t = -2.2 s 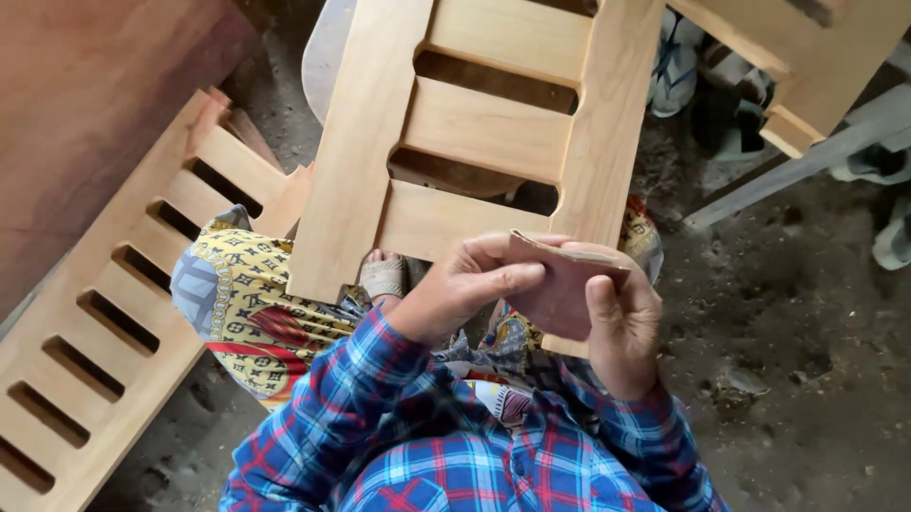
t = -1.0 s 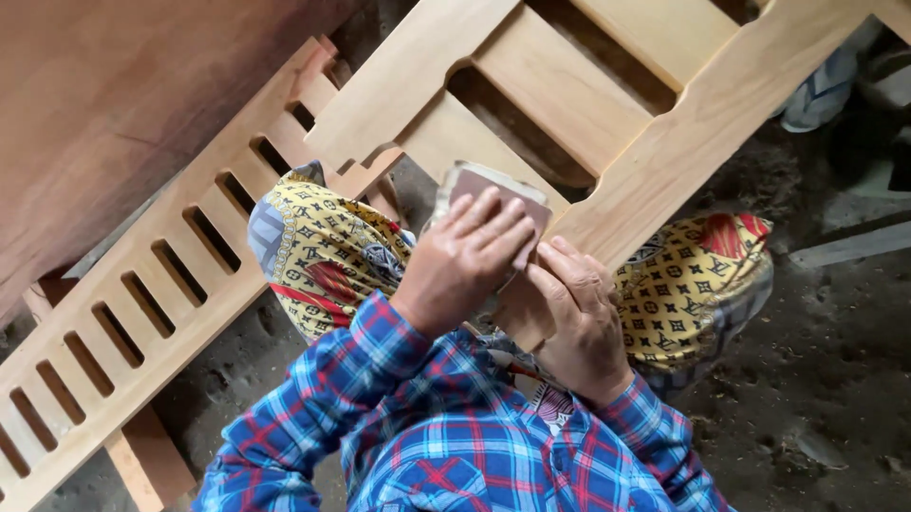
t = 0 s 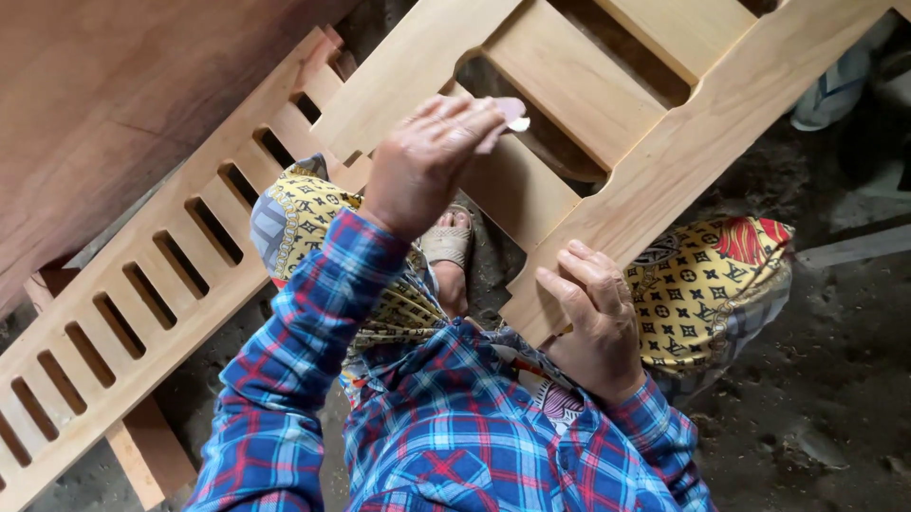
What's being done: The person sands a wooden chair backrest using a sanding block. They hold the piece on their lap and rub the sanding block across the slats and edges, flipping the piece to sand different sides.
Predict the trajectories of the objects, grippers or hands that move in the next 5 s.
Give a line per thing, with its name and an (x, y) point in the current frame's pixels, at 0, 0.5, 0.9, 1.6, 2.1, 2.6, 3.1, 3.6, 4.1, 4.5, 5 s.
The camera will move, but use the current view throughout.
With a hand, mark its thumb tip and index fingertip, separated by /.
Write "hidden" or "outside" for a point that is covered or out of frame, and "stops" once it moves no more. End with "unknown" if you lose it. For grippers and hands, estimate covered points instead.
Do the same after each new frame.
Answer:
slatted wooden chair backrest: (581, 80) (585, 89) (578, 86) (585, 85) (607, 70) (584, 62) (603, 82) (571, 77) (569, 76) (577, 72) (567, 81)
reddish-brown sanding block: (487, 121) (477, 115) (518, 161) (484, 140) (575, 98) (586, 104) (611, 56) (723, 102) (637, 176) (790, 72) (646, 196)
left hand: (494, 145)/(507, 120) (507, 161)/(518, 141) (530, 186)/(550, 178) (496, 169)/(510, 145) (590, 113)/(610, 115) (600, 134)/(627, 119) (615, 78)/(640, 67) (711, 142)/(764, 129) (621, 231)/(675, 213) (772, 135)/(804, 127) (646, 264)/(684, 244)
right hand: (542, 296)/(539, 273) (538, 292)/(540, 271) (538, 294)/(537, 271) (533, 304)/(533, 287) (545, 309)/(540, 288) (532, 328)/(536, 292) (541, 312)/(536, 287) (530, 314)/(530, 286) (522, 322)/(521, 287) (536, 318)/(530, 292) (522, 314)/(527, 294)

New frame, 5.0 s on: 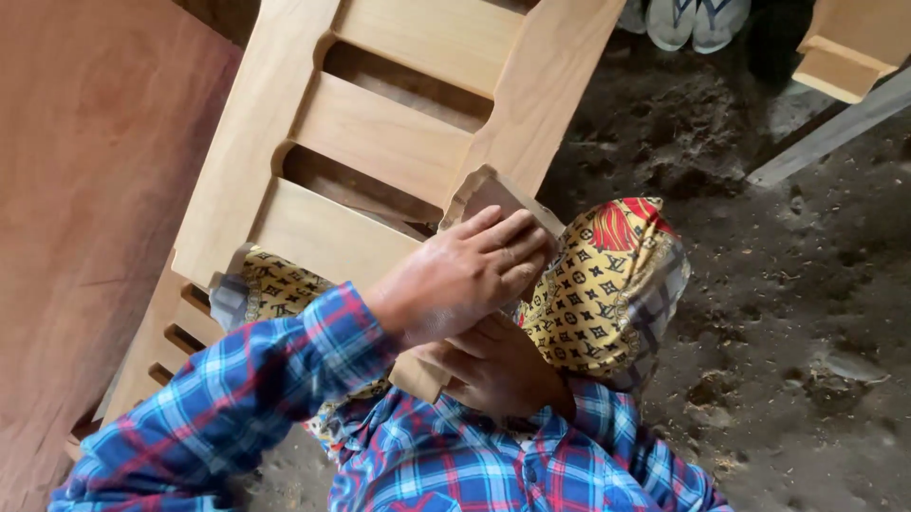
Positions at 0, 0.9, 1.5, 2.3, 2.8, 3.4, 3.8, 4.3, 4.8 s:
slatted wooden chair backrest: (387, 134) (386, 127) (363, 124) (398, 120) (373, 90) (358, 71) (357, 77) (336, 90) (339, 95)
reddish-brown sanding block: (498, 216) (462, 213) (440, 232) (409, 258) (319, 228) (309, 170) (484, 214) (351, 195) (254, 189)
left hand: (521, 282)/(553, 248) (474, 265)/(510, 231) unknown
right hand: (426, 366)/(421, 348) (434, 373)/(415, 346) (439, 377)/(420, 353) (413, 388)/(400, 378) (681, 189)/(712, 65) (689, 206)/(654, 112) (611, 240)/(633, 131) (636, 195)/(611, 199) (629, 223)/(608, 211)

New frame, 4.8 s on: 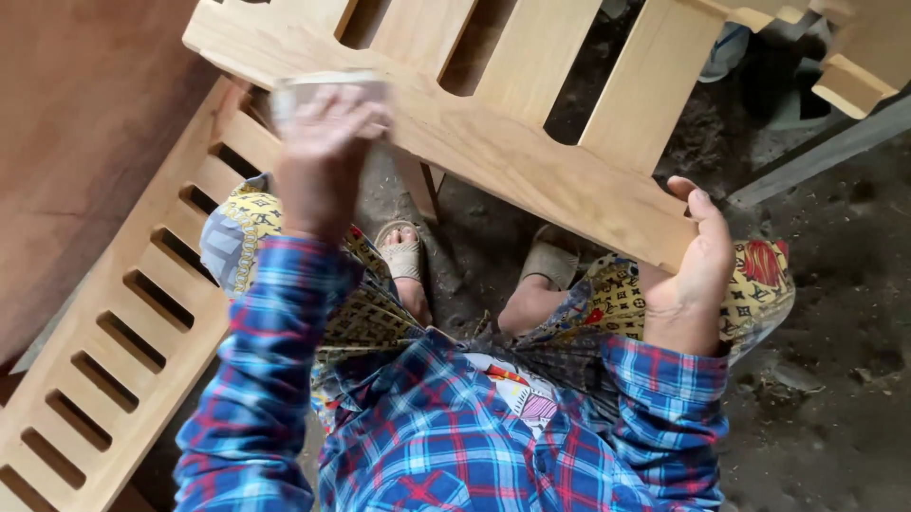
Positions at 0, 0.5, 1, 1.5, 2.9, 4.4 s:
slatted wooden chair backrest: (430, 28) (484, 88) (535, 56) (553, 45) (544, 38) (558, 27)
reddish-brown sanding block: (332, 107) (622, 239) (525, 241) (428, 71) (496, 171) (520, 183)
left hand: (399, 136)/(398, 131) (640, 309)/(657, 281) (551, 290)/(564, 264) (461, 114)/(474, 95) (512, 220)/(529, 200) (522, 233)/(541, 216)
right hand: (700, 197)/(676, 185) (698, 205)/(659, 192) (613, 219)/(571, 204) (603, 220)/(598, 204) (612, 230)/(607, 201) (616, 236)/(606, 211)

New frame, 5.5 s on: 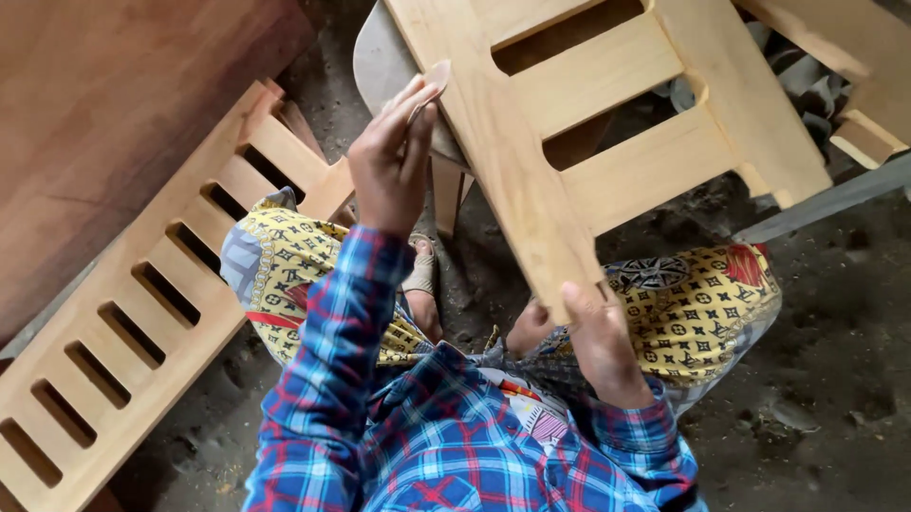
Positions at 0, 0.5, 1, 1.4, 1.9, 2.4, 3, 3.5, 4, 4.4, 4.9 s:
slatted wooden chair backrest: (587, 68) (537, 76) (521, 77) (521, 77) (511, 72) (521, 65) (470, 42) (484, 48) stops
reddish-brown sanding block: (424, 97) (341, 160) (497, 251) (690, 222) (640, 229) (650, 89) (539, 231) (571, 91) (594, 41) (570, 81) outside
left hand: (431, 109)/(438, 87) (329, 172)/(344, 152) (478, 236)/(488, 229) (452, 230)/(440, 201) (450, 278)/(420, 214) (433, 258)/(425, 207) (353, 159)/(309, 73) (371, 115)/(331, 62) (370, 108)/(342, 57) (372, 112)/(341, 59) (369, 104)/(342, 57)
right hand: (572, 285)/(553, 254) (419, 292)/(424, 300) (508, 271)/(524, 209) (676, 230)/(693, 218) (625, 261)/(634, 210) (646, 132)/(634, 95) (543, 262)/(523, 216) (581, 127)/(558, 96) (602, 69)/(584, 48) (562, 114)/(563, 82) (622, 29)/outside

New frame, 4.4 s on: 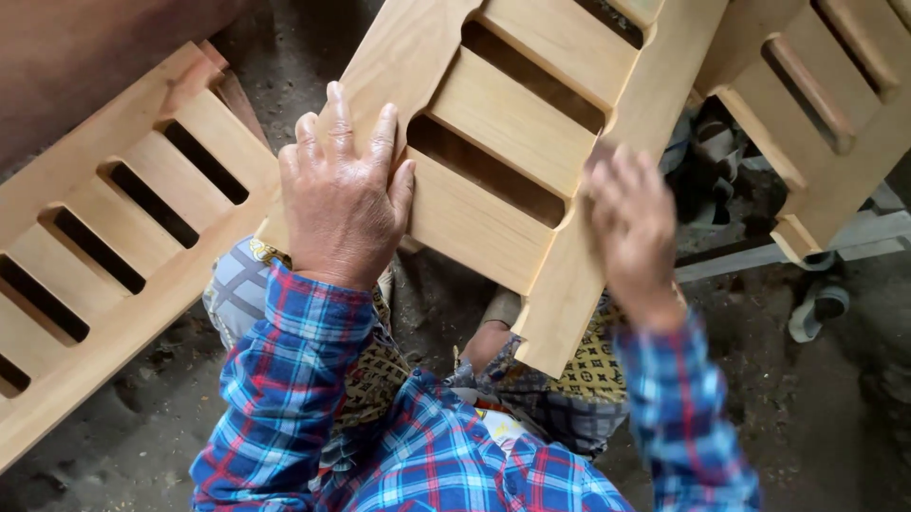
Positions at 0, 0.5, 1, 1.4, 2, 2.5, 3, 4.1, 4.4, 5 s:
reddish-brown sanding block: (606, 168) (647, 92) (525, 299) (602, 178) (549, 300) (684, 21) (702, 7) (553, 297) (552, 300) (543, 325)
right hand: (598, 198)/(595, 164) (644, 123)/(655, 85) (530, 322)/(519, 283) (597, 206)/(591, 182) (553, 320)/(541, 292) (686, 36)/(696, 13) (692, 17)/(693, 6) (552, 314)/(549, 283) (555, 316)/(546, 299) (538, 340)/(537, 307)

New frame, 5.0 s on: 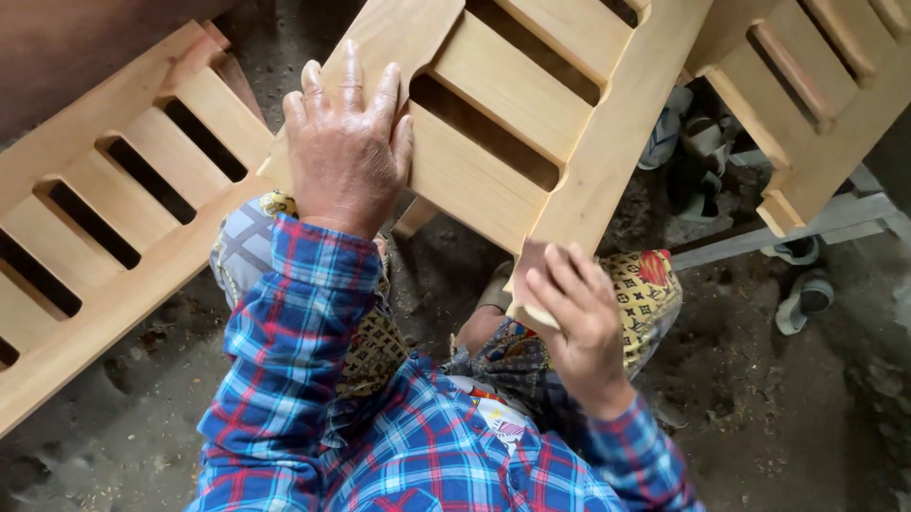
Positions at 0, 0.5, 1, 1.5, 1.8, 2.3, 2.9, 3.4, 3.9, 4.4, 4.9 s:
slatted wooden chair backrest: (518, 80) (519, 78) (519, 75) (526, 62) (525, 72) (530, 84) (530, 84) (540, 91) (541, 85) (555, 51) (541, 43)
reddish-brown sanding block: (541, 282) (663, 64) (523, 288) (670, 20) outside (514, 299) (546, 319) (455, 204) (434, 216) (483, 205) (474, 165)
left hand: (409, 123)/(391, 67) (409, 115)/(393, 62) (407, 114)/(392, 62) (411, 106)/(398, 55) (411, 109)/(400, 55) (455, 156)/(449, 111) (560, 306)/(571, 286) (474, 231)/(487, 192) (435, 244)/(448, 204) (523, 266)/(538, 188) (489, 196)/(518, 157)
right hand: (536, 296)/(535, 264) (656, 71)/(670, 49) (513, 310)/(514, 278) (673, 20)/outside (681, 2)/outside (514, 325)/(502, 296) (571, 315)/(553, 299) (568, 283)/(564, 250) (564, 275)/(555, 261) (609, 262)/(640, 244) (593, 258)/(650, 249)

